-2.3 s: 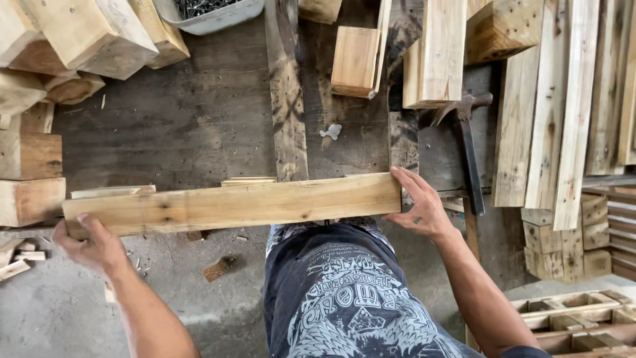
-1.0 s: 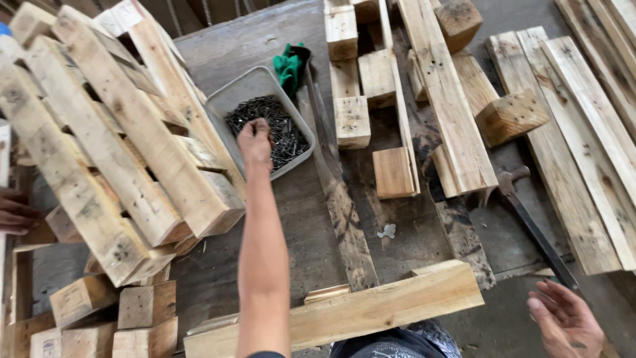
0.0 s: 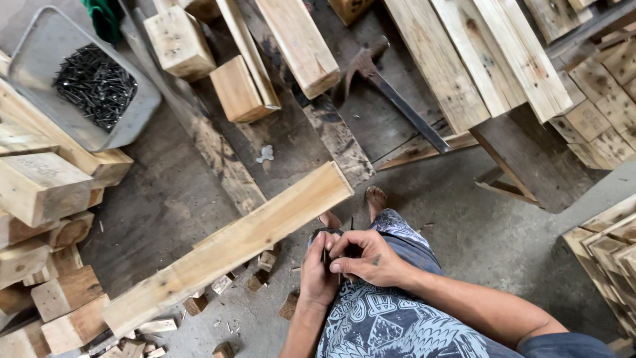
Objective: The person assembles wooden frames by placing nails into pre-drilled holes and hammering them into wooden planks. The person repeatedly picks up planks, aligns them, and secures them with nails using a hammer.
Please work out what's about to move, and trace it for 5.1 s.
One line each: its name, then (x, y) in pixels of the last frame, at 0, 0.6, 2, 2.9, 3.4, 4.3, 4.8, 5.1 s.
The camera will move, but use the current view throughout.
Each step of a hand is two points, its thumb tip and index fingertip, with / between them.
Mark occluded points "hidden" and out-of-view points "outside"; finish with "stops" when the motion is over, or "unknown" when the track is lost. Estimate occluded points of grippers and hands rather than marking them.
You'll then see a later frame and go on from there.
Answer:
long pale wooden plank: (231, 249) (231, 249) (231, 249) (220, 253) (218, 252) (214, 255) (215, 256) (202, 265)
rusty claw hammer: (390, 94) (390, 94) (383, 181) (440, 179) (440, 184) (427, 188) (423, 187) (440, 170)
handful of dark nails: (328, 256) (360, 234) (318, 184) hidden hidden hidden hidden hidden
left hand: (320, 234)/(327, 246) (365, 249)/(366, 236) (325, 179)/(322, 171) (321, 207)/(291, 173) (319, 212)/(288, 175) (326, 207)/(292, 172) (326, 206)/(295, 170) (330, 198)/(298, 165)
right hand: (336, 263)/(336, 255) (364, 243)/(369, 237) (394, 201)/(390, 178) (433, 199)/(432, 171) (433, 203)/(432, 173) (423, 207)/(420, 179) (422, 207)/(418, 178) (435, 203)/(435, 174)

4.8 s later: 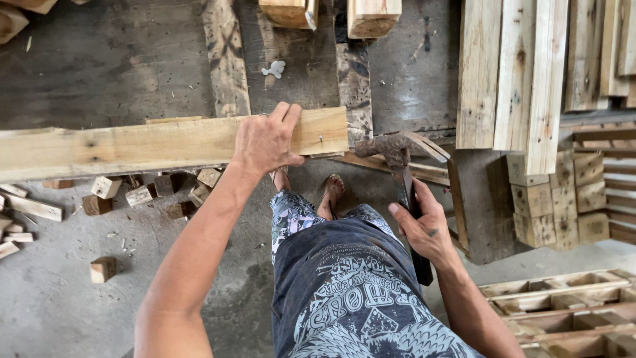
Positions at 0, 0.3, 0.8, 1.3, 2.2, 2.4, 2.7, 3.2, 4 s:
rusty claw hammer: (405, 187) (456, 164) (413, 135) (410, 129) (409, 146) (595, 134) (422, 152) (584, 165) (546, 187)
left hand: (304, 163)/(293, 110) (311, 157)/(299, 106) (322, 151)/(306, 103) (320, 151)/(307, 108) (322, 150)/(311, 104) (322, 151)/(309, 104) (321, 153)/(309, 102) (322, 147)/(306, 101) (326, 147)/(307, 105)
right hand: (392, 206)/(401, 179) (422, 199)/(438, 171) (397, 158)/(404, 148) (402, 146)/(408, 131) (429, 173)/(436, 169) (445, 162)/(445, 153) (429, 172)/(440, 168) (491, 178)/(500, 143) (462, 174)/(454, 167)

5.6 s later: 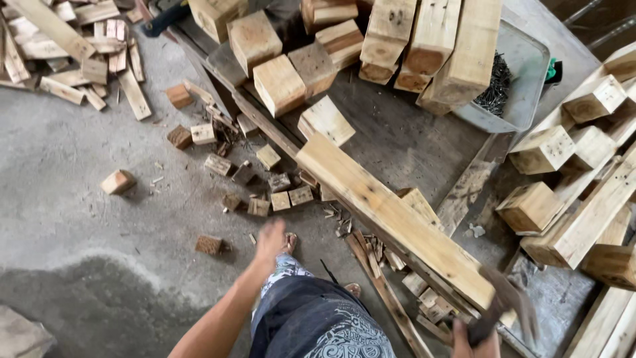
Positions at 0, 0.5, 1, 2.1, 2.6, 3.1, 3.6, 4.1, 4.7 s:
long pale wooden plank: (402, 227) (411, 233) (406, 231) (420, 218) stops
rusty claw hammer: (492, 316) (378, 223) (374, 229) (398, 214) (401, 224) (401, 242) (389, 244) (452, 224) (365, 184)
handful of dark nails: hidden (317, 118) (317, 130) hidden (273, 189) (320, 143) (323, 154) (329, 161) (324, 158)
single steel nail: hidden hidden hidden hidden hidden (332, 129) (329, 143) (334, 149) (329, 151)
pale wooden block: (326, 121) (337, 130) (337, 143) (324, 165) (329, 171) (329, 171) (329, 171) hidden hidden
left hand: (280, 219)/(283, 224) (333, 126)/(321, 113) (330, 134)/(323, 128) (317, 131)/(317, 157) (266, 182)/(273, 174) (337, 145)/(338, 140) (331, 153)/(334, 147) (335, 157)/(338, 154) (332, 156)/(335, 152)
right hand: (459, 317)/(477, 307) (387, 230)/(400, 223) (386, 245)/(397, 235) (403, 232)/(414, 222) (412, 237)/(420, 233) (380, 253)/(383, 256) (369, 256)/(372, 260) (404, 238)/(420, 230) (367, 200)/(379, 197)

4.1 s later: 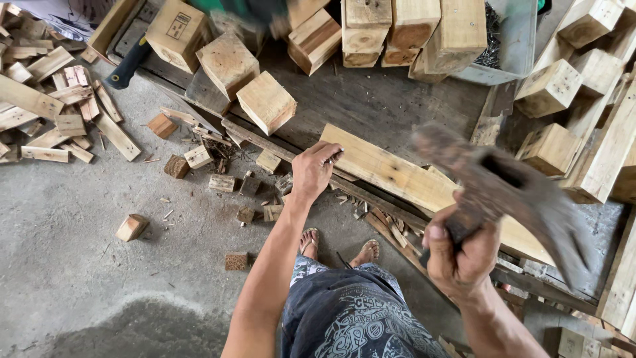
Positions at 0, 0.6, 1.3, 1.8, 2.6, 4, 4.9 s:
long pale wooden plank: (437, 194) (437, 194) (441, 203) (443, 211) (441, 213) (444, 201) (443, 200)
rusty claw hammer: (482, 199) (378, 175) (436, 259) (394, 286) (369, 274) (418, 337) (412, 316)
handful of dark nails: (333, 157) (327, 155) hidden hidden hidden (319, 153) (322, 151)
left hand: (338, 152)/(340, 148) (334, 150)/(336, 146) (320, 178)/(322, 121) (321, 191)/(342, 139) (324, 200)/(345, 157) (334, 158)/(342, 151) (334, 153)/(342, 149)
right hand: (436, 225)/(450, 212) (384, 190)/(395, 183) (415, 263)/(428, 263) (370, 288)/(383, 287) (352, 276)/(362, 273) (424, 330)/(427, 322) (394, 261)/(425, 265)

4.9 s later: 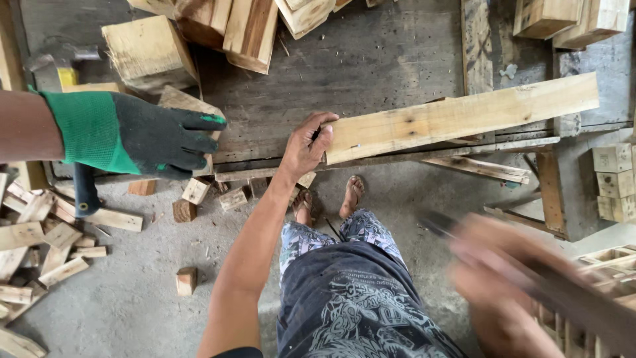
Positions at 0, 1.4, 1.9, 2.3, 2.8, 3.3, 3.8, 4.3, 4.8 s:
long pale wooden plank: (463, 115) (463, 131) (451, 130) (460, 129) (462, 129) (462, 127) (465, 131) (442, 129) (434, 128)
rusty claw hammer: (527, 278) (444, 108) (461, 98) (464, 98) (463, 102) (462, 100) (447, 167) (443, 95) (237, 60)
left hand: (330, 129)/(333, 118) (331, 172)/(322, 120) (348, 171)/(330, 118) (349, 170)/(334, 116) (349, 171)/(330, 114) (339, 128)/(332, 114) (335, 127)/(330, 114) (379, 174)/(332, 169) (377, 130)/(320, 145)
right hand: (476, 230)/(510, 219) (439, 130)/(457, 116) (459, 127)/(478, 116) (459, 125)/(481, 118) (455, 126)/(478, 118) (455, 126)/(472, 114) (438, 182)/(438, 176) (448, 121)/(458, 106) (276, 51)/(255, 41)

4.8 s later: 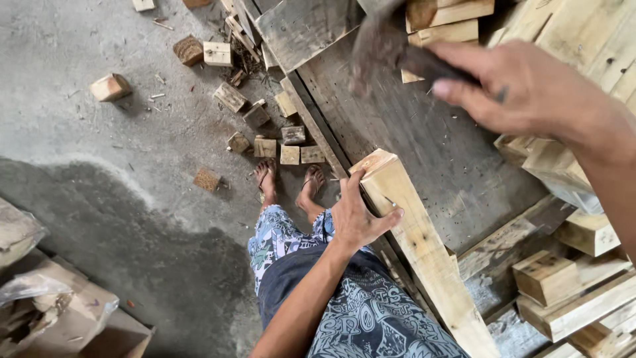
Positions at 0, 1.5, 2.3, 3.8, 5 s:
long pale wooden plank: (429, 259) (428, 250) (424, 241) (437, 273) (429, 277)
rusty claw hammer: (417, 60) (416, 44) (490, 253) (429, 343) (394, 310)
left hand: (399, 211)/(358, 168) (401, 203)/(363, 173) (395, 173)/(399, 144) (398, 171)/(393, 170) (389, 166)/(381, 169)
right hand: (446, 95)/(439, 69) (429, 76)/(417, 62) (460, 275)/(482, 249) (397, 326)/(413, 327) (370, 297)/(372, 302)

